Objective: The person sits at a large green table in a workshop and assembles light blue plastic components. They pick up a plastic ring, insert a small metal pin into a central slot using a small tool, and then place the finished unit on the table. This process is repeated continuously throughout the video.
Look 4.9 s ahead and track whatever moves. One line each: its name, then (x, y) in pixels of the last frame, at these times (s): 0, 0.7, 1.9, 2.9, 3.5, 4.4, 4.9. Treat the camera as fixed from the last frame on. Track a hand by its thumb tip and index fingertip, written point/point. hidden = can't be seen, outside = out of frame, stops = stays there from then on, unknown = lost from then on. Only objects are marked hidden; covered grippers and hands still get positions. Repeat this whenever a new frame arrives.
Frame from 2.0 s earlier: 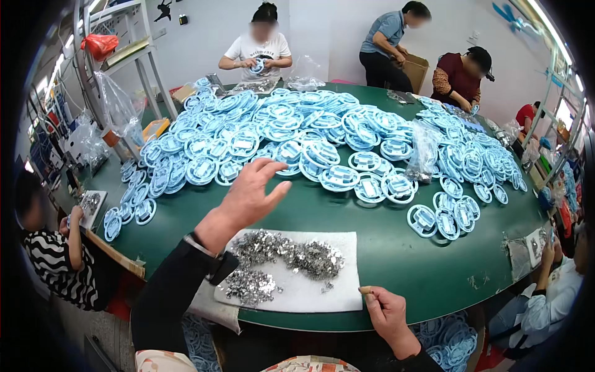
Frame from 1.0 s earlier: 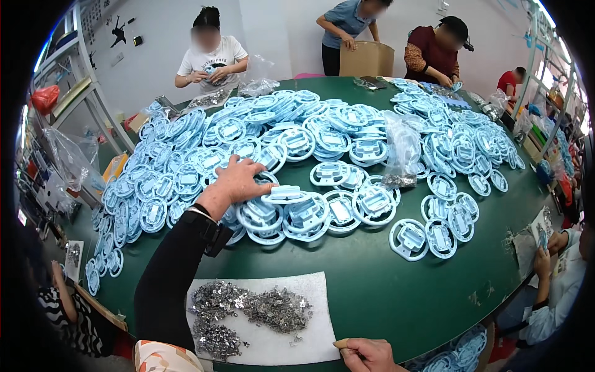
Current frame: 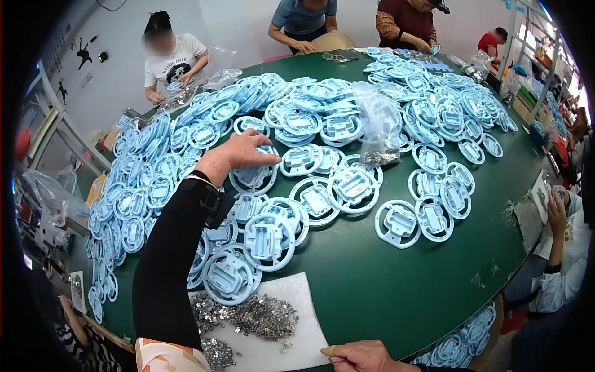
light blue plastic ring: (230, 276) (230, 276) (201, 324) (283, 371) outside outside outside
thin metal tool: hidden hidden (362, 330) (338, 352) (298, 345) (310, 358) (310, 354)
bunch of light blue plastic rings: (253, 172) (239, 216) hidden hidden hidden hidden hidden
small metal clip: hidden hidden hidden hidden (286, 344) (295, 366) (292, 362)
left hand: (279, 164)/(268, 146) (235, 271)/(227, 221) (200, 312)/(204, 274) (253, 355)/(271, 345) (279, 371)/(290, 369) (285, 368)/(300, 363) (284, 368)/(292, 362)
right hand: (335, 360)/(329, 351) (340, 347)/(335, 343) (346, 342)/(334, 334) (321, 365)/(311, 355) (305, 353)/(301, 347) (299, 371)/(295, 365) (298, 367)/(295, 360)

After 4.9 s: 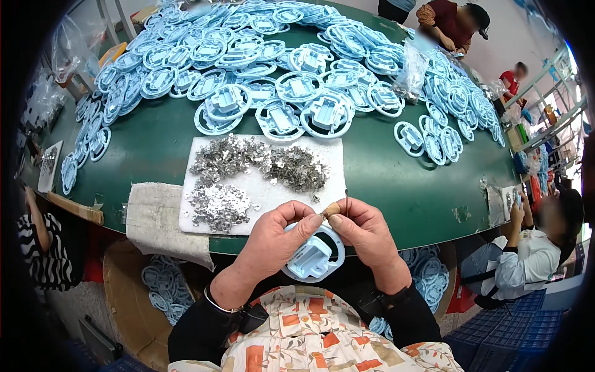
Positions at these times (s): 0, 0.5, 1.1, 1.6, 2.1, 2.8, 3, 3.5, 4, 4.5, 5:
light blue plastic ring: (312, 254) (308, 248) (306, 234) (310, 221) (315, 226) (313, 229) (313, 229) (315, 233) (318, 249) (284, 242) (274, 272)
thin metal tool: (346, 205) (342, 196) (362, 199) (351, 224) (372, 217) (328, 210) (329, 205) (359, 213) (366, 217) (330, 224) (296, 216)
small metal clip: (324, 215) (323, 215) (339, 219) (332, 242) (347, 222) (327, 216) hidden hidden hidden hidden hidden
left hand: (317, 218)/(317, 221) (320, 222)/(316, 220) (303, 205)/(308, 201) (289, 194)/(291, 175) (315, 223)/(310, 201) (317, 223)/(308, 200) (317, 223)/(308, 200) (316, 229)/(311, 200) (313, 234)/(318, 212) (276, 213)/(308, 224) (259, 262)/(268, 235)
right hand: (330, 220)/(324, 216) (329, 222)/(324, 220) (346, 219)/(340, 214) (336, 246)/(338, 246) (351, 230)/(353, 225) (337, 222)/(342, 217) (335, 220)/(340, 213) (340, 224)/(333, 215) (340, 228)/(329, 224) (310, 230)/(314, 210) (287, 222)/(285, 211)

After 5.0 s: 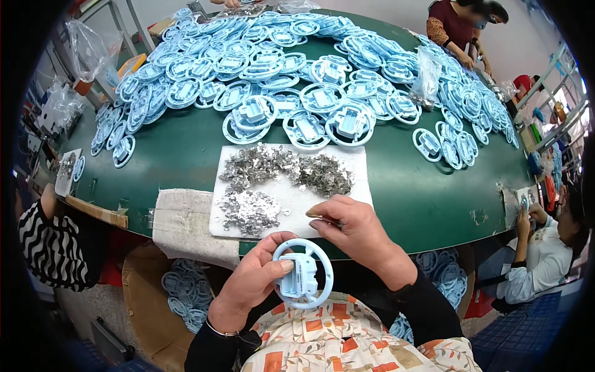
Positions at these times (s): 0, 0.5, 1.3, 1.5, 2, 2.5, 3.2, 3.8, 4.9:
light blue plastic ring: (302, 273) (301, 253) (325, 237) (326, 237) (327, 237) (328, 237) (326, 238) (329, 237) (311, 251)
thin metal tool: (324, 219) (349, 202) (323, 219) (320, 226) hidden hidden hidden (362, 208) (355, 236)
left hand: (288, 263)/(297, 238) (288, 251)/(289, 226) (320, 232)/(320, 212) (321, 229)/(321, 211) (320, 227)/(319, 210) (320, 229)/(321, 211) (320, 230)/(319, 212) (316, 230)/(322, 210) (319, 247)/(340, 232)
right hand: (315, 225)/(313, 215) (322, 205)/(325, 206) (334, 224)/(339, 220) (333, 228)/(333, 219) (349, 237)/(330, 218) (353, 235)/(339, 217) (358, 239)/(343, 223) (356, 225)/(360, 210) (340, 249)/(340, 245)

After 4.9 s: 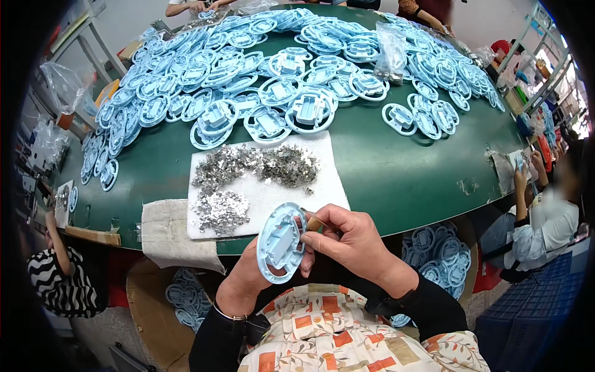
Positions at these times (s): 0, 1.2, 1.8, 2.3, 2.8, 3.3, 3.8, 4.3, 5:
light blue plastic ring: (281, 243) (277, 259) (277, 261) (278, 260) (280, 259) (298, 260) (294, 235) (294, 229) (297, 234)
thin metal tool: (322, 222) hidden (237, 185) (247, 188) (293, 212) (305, 195) hidden hidden (316, 214)
small metal clip: hidden hidden (240, 193) (243, 194) (272, 220) (301, 225) (320, 213) (318, 218) (310, 215)
left hand: (286, 238)/(309, 221) (267, 249)/(276, 244) (271, 245)/(279, 244) (268, 238)/(279, 241) (270, 225)/(275, 223) (294, 232)/(296, 233) (294, 223)/(288, 207) (287, 219)/(279, 210) (287, 221)/(282, 207)
right hand: (308, 237)/(309, 234) (280, 199)/(275, 197) (246, 193)/(248, 188) (254, 194)/(252, 188) (280, 224)/(278, 213) (304, 224)/(303, 224) (324, 213)/(322, 212) (323, 221)/(325, 216) (318, 222)/(318, 215)

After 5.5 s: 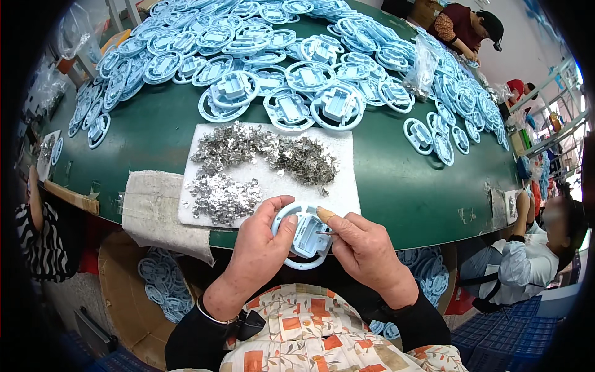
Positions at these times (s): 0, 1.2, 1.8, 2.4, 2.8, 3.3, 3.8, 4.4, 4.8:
light blue plastic ring: (302, 235) (320, 249) (280, 235) (303, 229) (302, 230) (302, 230) (302, 230) (301, 229) (312, 241)
thin metal tool: hidden hidden (322, 248) (324, 213) hidden hidden hidden hidden (335, 207)
left hand: (293, 217)/(292, 204) (310, 235)/(315, 211) (278, 210)/(312, 210) (297, 218)/(287, 195) (297, 224)/(286, 195) (298, 224)/(288, 197) (298, 224)/(288, 196) (297, 223)/(288, 195) (300, 230)/(306, 205)
right hand: (333, 240)/(320, 215) (341, 231)/(327, 219) (317, 244)/(307, 215) (340, 228)/(337, 214) (331, 237)/(323, 220) (335, 239)/(327, 222) (332, 238)/(324, 222) (324, 240)/(324, 231) (341, 224)/(329, 212)

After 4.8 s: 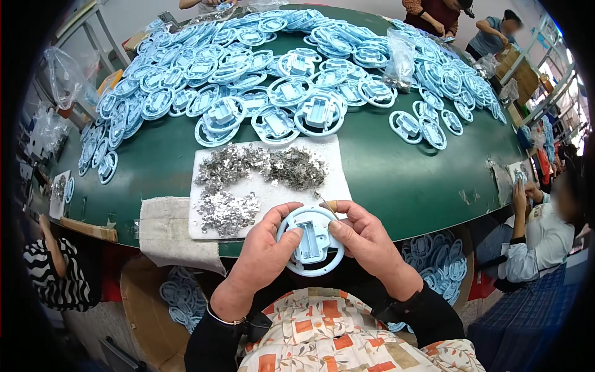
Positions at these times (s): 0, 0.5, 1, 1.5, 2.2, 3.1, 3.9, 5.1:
light blue plastic ring: (310, 241) (284, 239) (281, 241) (279, 230) (309, 219) hidden hidden hidden
light blue plastic ring: (319, 113) (319, 113) (319, 113) (319, 113) (319, 113) (319, 113) (326, 102) (327, 218)
thin metal tool: (326, 206) (320, 229) (302, 266) (325, 252) (368, 207) hidden hidden (381, 196)
left hand: (297, 232)/(301, 210) (280, 220)/(306, 210) (278, 226)/(306, 213) (267, 212)/(315, 207) (279, 220)/(282, 198) (138, 286)/(135, 282) (328, 113)/(311, 83) (288, 197)/(299, 177)
right hand: (333, 222)/(323, 213) (329, 235)/(319, 214) (309, 257)/(293, 233) (329, 252)/(323, 242) (343, 221)/(336, 223) (358, 192)/(353, 189) (356, 197)/(350, 193) (361, 206)/(348, 205)

